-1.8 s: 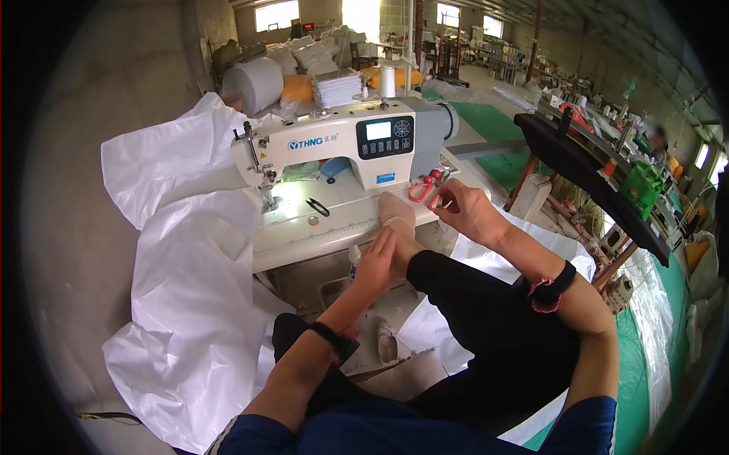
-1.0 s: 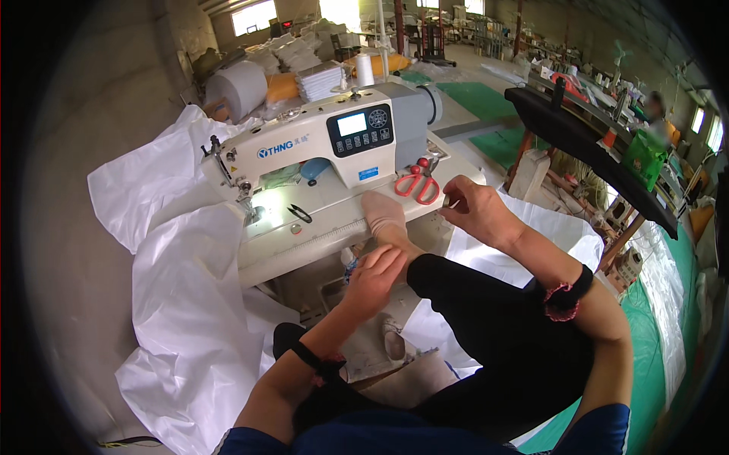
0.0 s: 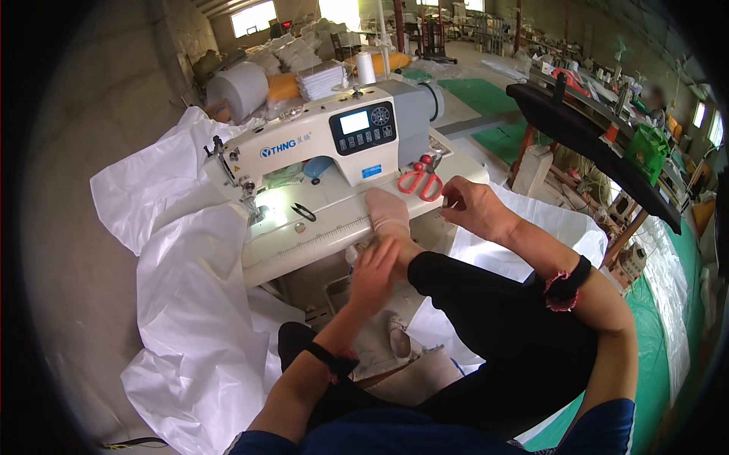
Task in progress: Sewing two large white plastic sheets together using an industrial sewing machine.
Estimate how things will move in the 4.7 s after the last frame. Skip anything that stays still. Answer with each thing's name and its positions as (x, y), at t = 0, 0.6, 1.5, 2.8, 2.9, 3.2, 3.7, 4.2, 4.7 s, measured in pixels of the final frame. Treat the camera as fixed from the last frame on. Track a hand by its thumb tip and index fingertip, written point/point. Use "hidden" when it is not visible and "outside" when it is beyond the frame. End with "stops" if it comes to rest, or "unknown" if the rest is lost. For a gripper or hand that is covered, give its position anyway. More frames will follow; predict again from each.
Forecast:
small round gold tin piece: (445, 201) (443, 206) (423, 208) (438, 199) (437, 200) (437, 201) (432, 199) (426, 183) (383, 191)
left hand: (388, 274)/(398, 245) (396, 269)/(407, 250) (408, 251)/(406, 198) (389, 262)/(397, 231) (391, 266)/(397, 234) (392, 259)/(395, 229) (398, 265)/(388, 235) (412, 281)/(400, 252) (286, 232)/(283, 228)
right hand: (447, 212)/(449, 196) (444, 219)/(447, 201) (427, 223)/(424, 204) (437, 209)/(435, 189) (437, 208)/(435, 188) (437, 211)/(434, 192) (436, 211)/(432, 192) (428, 193)/(424, 172) (383, 211)/(378, 189)

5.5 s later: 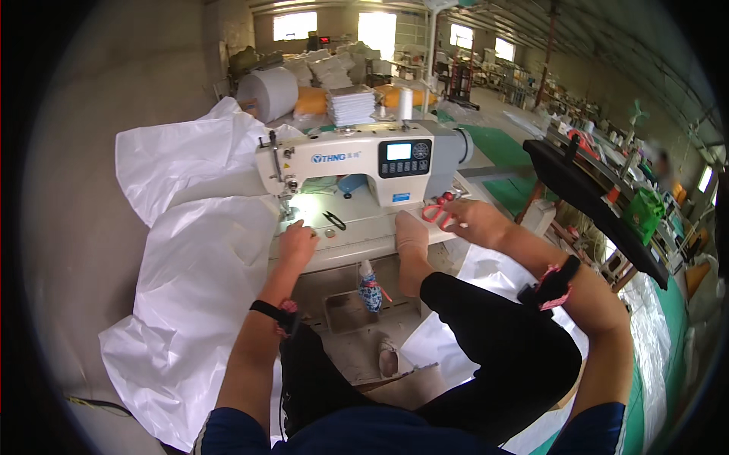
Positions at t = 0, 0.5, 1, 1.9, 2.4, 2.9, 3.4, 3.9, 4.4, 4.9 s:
small round gold tin piece: (356, 228) (317, 238) stops
left hand: (322, 238)/(314, 234) (398, 246)/(398, 243) (408, 244)/(408, 239) (397, 260)/(391, 257) (415, 273)/(415, 256) (380, 390)/(390, 379) (307, 367)/(308, 357) (307, 337)/(304, 329) (323, 247)/(313, 236) (321, 245)/(312, 237)
right hand: (451, 231)/(448, 215) (430, 255)/(429, 250) (421, 254)/(423, 250) (422, 250)/(433, 244) (436, 245)/(442, 238) (390, 242)/(389, 237) (453, 372)/(448, 368) (491, 339)/(489, 338) (368, 248)/(367, 241) (336, 238)/(340, 235)

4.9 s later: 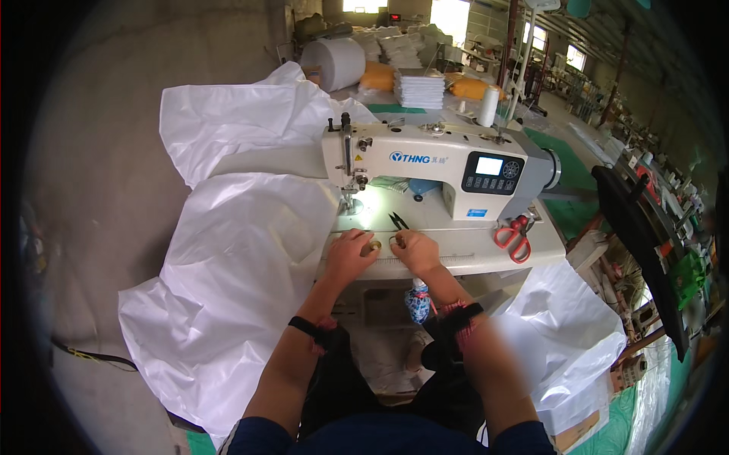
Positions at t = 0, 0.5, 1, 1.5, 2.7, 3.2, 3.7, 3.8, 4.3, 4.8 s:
small round gold tin piece: (375, 245) (377, 247) (375, 246) hidden (399, 246) (455, 276) (461, 286) (461, 287) hidden hidden
small round pinkish tin piece: (394, 241) (385, 256) hidden hidden hidden hidden hidden hidden hidden hidden
left hand: (377, 250)/(369, 238) (367, 249)/(382, 258) (370, 245)/(368, 237) (373, 251)/(371, 242) (381, 245)/(392, 239) (436, 272)/(448, 268) (444, 281)/(455, 281) (445, 282)/(456, 283) (442, 283)/(444, 279) (347, 246)/(346, 233)
right hand: (394, 244)/(399, 241) (379, 263)/(383, 248) (423, 323)/(428, 305) (465, 352)/(470, 343) (444, 320)/(449, 306) (444, 289)/(453, 266) (449, 296)/(460, 276) (449, 297)/(460, 277) (446, 299)/(455, 276) (541, 225)/(546, 220)

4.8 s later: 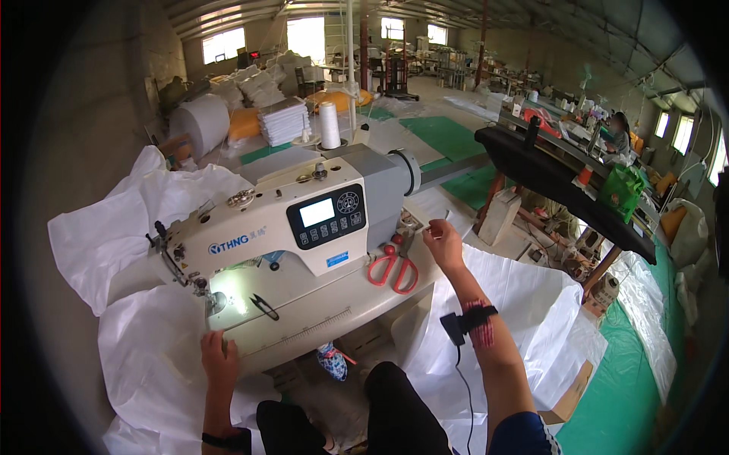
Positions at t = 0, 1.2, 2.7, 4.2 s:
large white plastic sheet: (160, 370) (160, 370) (182, 403) (196, 393)
left hand: (229, 343)/(222, 331) (227, 350)/(224, 340) (151, 403)/(140, 387) (155, 377)/(154, 372)
right hand: (424, 233)/(428, 224) (413, 268)/(407, 265) (343, 372)/(338, 355) unknown

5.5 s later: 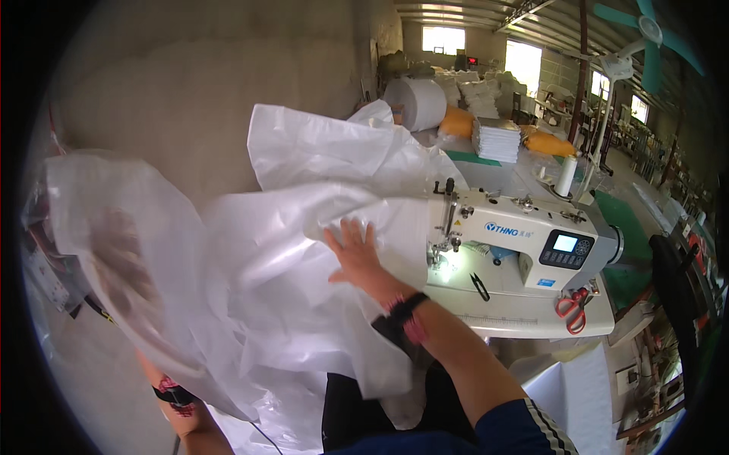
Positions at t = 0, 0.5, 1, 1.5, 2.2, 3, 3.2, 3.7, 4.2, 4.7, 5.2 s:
black thread snips: (480, 287) (480, 287) (480, 287) (480, 287) (480, 287) (480, 287) (480, 287) (480, 287) (504, 273) stops
large white plastic sheet: (268, 290) (292, 290) (294, 316) (290, 324) (306, 323) (300, 334) (296, 318) (315, 322) (315, 323) (317, 326) (311, 327)
left hand: (207, 250)/(214, 236) (353, 239)/(352, 228) (382, 286)/(377, 266) (395, 273)/(388, 258) (390, 250)/(388, 250) (403, 291)/(398, 281) (390, 296)/(387, 287) (426, 284)/(422, 278) (422, 277)/(420, 275) (420, 270)/(416, 269) (426, 271)/(421, 275)
right hand: (326, 262)/(327, 224) (333, 351)/(327, 343) (387, 355)/(387, 354) (362, 406)/(349, 412) (386, 300)/(397, 289) (379, 366)/(373, 371) (369, 363)/(374, 363) (425, 343)/(431, 339) (475, 283)/(484, 273) (421, 283)/(419, 280) (423, 295)/(431, 274)

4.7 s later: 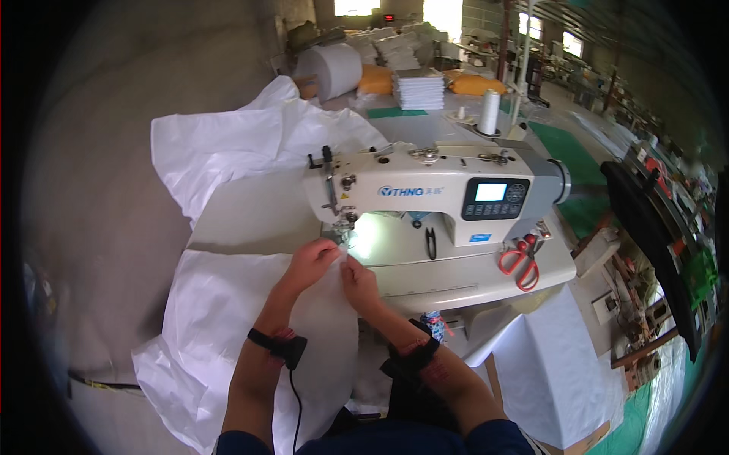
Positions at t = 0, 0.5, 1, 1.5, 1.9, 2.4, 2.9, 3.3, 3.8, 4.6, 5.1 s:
large white plastic sheet: (245, 336) (244, 336) (245, 331) (243, 327) stops
left hand: (337, 251)/(334, 250) (349, 249)/(345, 254) (350, 244)/(348, 247) (349, 244)/(345, 246) (350, 257)/(352, 247) (344, 255)/(350, 245) (344, 255)/(347, 250) (356, 266)/(353, 258) (356, 260)/(355, 251) (353, 265)/(352, 255) (333, 278)/(329, 266)
right hand: (343, 265)/(342, 262) (351, 277)/(356, 251) (358, 255)/(357, 254) (351, 269)/(354, 257) (352, 274)/(355, 262) (346, 273)/(352, 256) (347, 268)/(351, 257) (347, 318)/(350, 305) (370, 218)/(364, 219) (366, 228)/(365, 223) (374, 324)/(379, 311)

